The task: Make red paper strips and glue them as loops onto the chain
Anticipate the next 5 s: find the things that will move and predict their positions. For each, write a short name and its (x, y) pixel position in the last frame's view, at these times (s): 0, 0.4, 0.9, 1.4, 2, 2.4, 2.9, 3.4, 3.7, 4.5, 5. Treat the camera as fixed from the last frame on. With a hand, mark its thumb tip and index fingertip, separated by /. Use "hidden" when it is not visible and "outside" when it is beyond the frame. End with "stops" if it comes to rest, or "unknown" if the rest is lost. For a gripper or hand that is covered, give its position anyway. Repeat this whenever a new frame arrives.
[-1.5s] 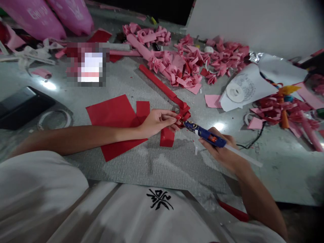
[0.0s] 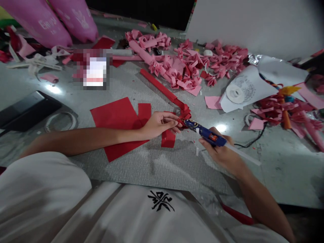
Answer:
blue hot glue gun: (208, 134) (270, 122) (213, 130) (219, 132) stops
left hand: (181, 123)/(180, 121) (181, 123)/(179, 122) (180, 131)/(179, 131) (180, 132)/(179, 132) (183, 130)/(181, 127) (182, 130)/(180, 131) (182, 131)/(181, 131) (183, 129)/(180, 132) (181, 134)/(180, 135) (178, 135)/(180, 129) (182, 132)/(177, 134)
right hand: (200, 140)/(203, 139) (215, 134)/(218, 128) (221, 138)/(220, 124) (188, 115)/(188, 111) (189, 124)/(190, 124) (189, 128)/(183, 128) (191, 133)/(183, 129) (190, 135)/(181, 132) (184, 134)/(182, 131) (182, 136)/(180, 135) (183, 131)/(181, 130)

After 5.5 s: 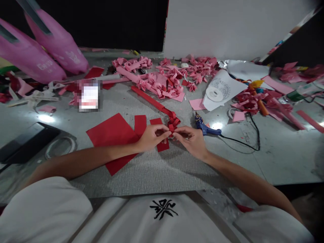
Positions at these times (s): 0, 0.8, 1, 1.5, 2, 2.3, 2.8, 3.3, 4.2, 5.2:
left hand: (173, 133)/(170, 136) (171, 131)/(167, 134) (172, 131)/(167, 134) (174, 134)/(168, 136) (172, 131)/(168, 134) (172, 132)/(168, 135) (172, 132)/(169, 135) (171, 130)/(171, 130) (172, 133)/(170, 134) (168, 128)/(164, 132)
right hand: (174, 135)/(173, 133) (211, 105)/(211, 115) (205, 109)/(202, 102) (174, 133)/(174, 134) (174, 133)/(172, 131) (173, 133)/(171, 132) (172, 131)/(171, 130) (175, 130)/(175, 130) (173, 133)/(172, 133) (176, 129)/(176, 133)

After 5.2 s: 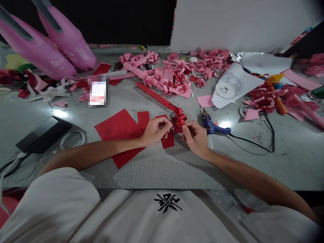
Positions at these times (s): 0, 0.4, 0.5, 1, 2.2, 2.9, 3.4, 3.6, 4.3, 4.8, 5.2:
red paper chain with handle: (176, 110) (177, 109) (176, 109) (177, 109) (177, 109) (177, 110) (177, 109) (177, 110) (180, 103) (174, 96) (173, 83)
left hand: (174, 125)/(170, 129) (172, 121)/(164, 133) (173, 119)/(168, 128) (180, 127)/(176, 132) (180, 132)/(178, 129) (181, 140)/(177, 141) (182, 138)/(178, 141) (180, 132)/(180, 131) (155, 100)/(165, 95) (145, 90)/(158, 84) (156, 69)/(161, 61)
right hand: (182, 127)/(182, 130) (182, 126)/(182, 129) (182, 126)/(182, 129) (180, 130)/(179, 134) (182, 129)/(181, 127) (182, 136)/(175, 131) (182, 134)/(177, 132) (187, 130)/(181, 128) (244, 112)/(250, 111) (229, 118)/(231, 123) (202, 127)/(200, 129)

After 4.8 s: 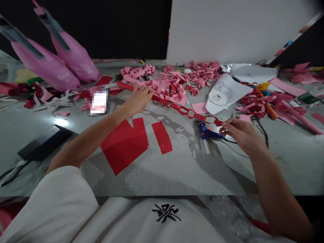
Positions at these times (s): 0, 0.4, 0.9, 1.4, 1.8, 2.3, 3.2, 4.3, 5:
blue hot glue gun: (207, 132) (207, 132) (207, 132) (206, 131) (216, 126) stops
red paper chain with handle: (170, 104) (168, 92) (170, 92) stops
red paper strip: (162, 137) (162, 137) (162, 137) (162, 137) (162, 137) (165, 139) (172, 138) stops
left hand: (143, 99)/(155, 93) (153, 80)/(157, 73) (154, 81)/(158, 75) (138, 112)/(140, 111) (143, 132)/(143, 123) (161, 135)/(168, 125) (163, 133)/(163, 132) (163, 145)/(167, 141) (168, 143)/(170, 134)
right hand: (221, 123)/(224, 128) (197, 132)/(195, 134) (190, 132)/(187, 128) (216, 137)/(214, 133) (225, 131)/(221, 129) (176, 145)/(171, 139) (182, 135)/(179, 137) (185, 140)/(182, 141) (178, 138)/(180, 139)

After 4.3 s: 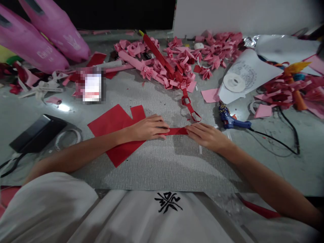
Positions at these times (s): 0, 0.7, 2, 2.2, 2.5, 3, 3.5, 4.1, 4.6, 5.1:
red paper strip: (177, 131) (176, 130) (178, 129) (178, 129) (178, 139) (184, 132) (178, 130) (176, 134) (175, 138) (176, 140)
left hand: (166, 139)/(170, 134) (171, 137)/(174, 127) (174, 130)/(176, 127) (174, 128)/(175, 127) (178, 138)/(178, 138) (176, 130)/(174, 131) (174, 130)/(175, 126) (173, 129)/(172, 130) (173, 133)/(172, 136) (172, 137)/(171, 138)
right hand: (191, 133)/(187, 134) (183, 132)/(185, 133) (186, 132)/(187, 134) (186, 133)/(187, 134) (183, 142)/(183, 142) (198, 130)/(200, 136) (187, 130)/(184, 131) (183, 133)/(182, 137) (182, 138)/(179, 141) (181, 139)/(179, 143)

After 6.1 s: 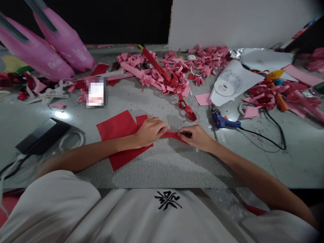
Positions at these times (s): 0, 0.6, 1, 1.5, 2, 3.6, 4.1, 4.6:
red paper strip: (172, 135) (175, 130) (177, 129) (176, 129) (174, 131) (182, 134) (185, 134) (186, 134)
left hand: (168, 128)/(164, 132) (167, 130)/(170, 130) (163, 134)/(171, 134) (160, 136)/(168, 135) (168, 135)/(169, 134) (171, 138)/(167, 139) stops
right hand: (179, 135)/(177, 138) (186, 130)/(183, 131) (190, 131)/(185, 132) (192, 133)/(187, 131) (180, 134)/(173, 132) (193, 132)/(195, 136) (193, 116)/(191, 118) (195, 118)/(189, 117)

